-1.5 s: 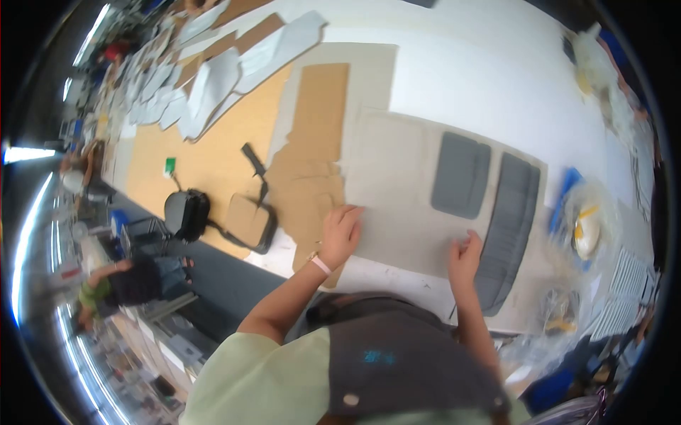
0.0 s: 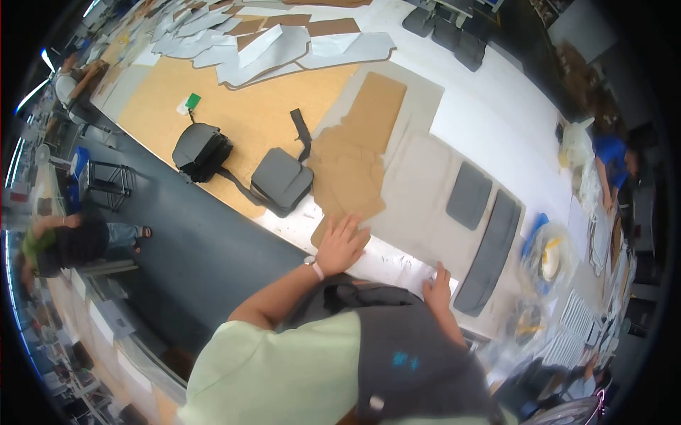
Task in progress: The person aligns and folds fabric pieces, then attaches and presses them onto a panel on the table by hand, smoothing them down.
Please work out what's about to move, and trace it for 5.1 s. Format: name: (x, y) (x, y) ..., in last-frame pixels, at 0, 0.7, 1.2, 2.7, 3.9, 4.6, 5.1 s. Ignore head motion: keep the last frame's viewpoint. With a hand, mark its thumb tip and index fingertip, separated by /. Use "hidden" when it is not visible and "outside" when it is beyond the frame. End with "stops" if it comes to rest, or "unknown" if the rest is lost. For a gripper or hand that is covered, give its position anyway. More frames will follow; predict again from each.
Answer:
brown cardboard pattern piece: (338, 216) (341, 197) (349, 190) (348, 200) stops
left hand: (363, 252)/(369, 228) (346, 224)/(348, 195) (352, 236)/(355, 209) (297, 188)/(288, 169) (304, 188)/(300, 167) stops

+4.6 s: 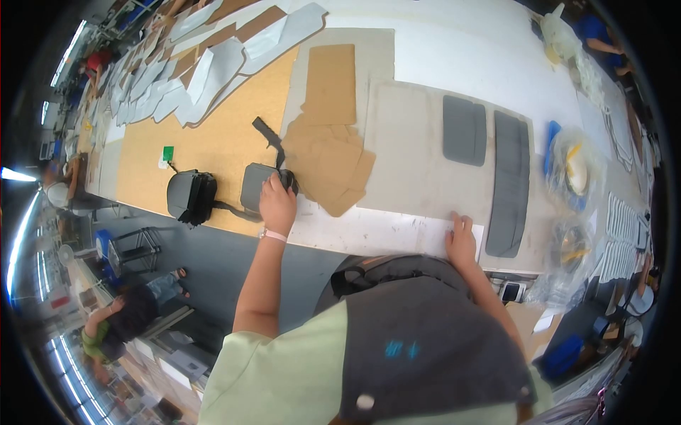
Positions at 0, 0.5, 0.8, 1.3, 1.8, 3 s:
small dark gray fabric piece: (263, 187) (263, 187) (263, 188) (263, 188) (267, 182) (406, 208)
left hand: (289, 190)/(276, 175) (289, 190)/(276, 175) (289, 189)/(276, 176) (280, 189)/(275, 168) (271, 197)/(260, 177) (383, 212)/(376, 192)
right hand: (450, 234)/(455, 213) (450, 233)/(456, 212) (450, 233)/(456, 213) (450, 233)/(456, 213) (448, 235)/(454, 215) (426, 215)/(432, 219)

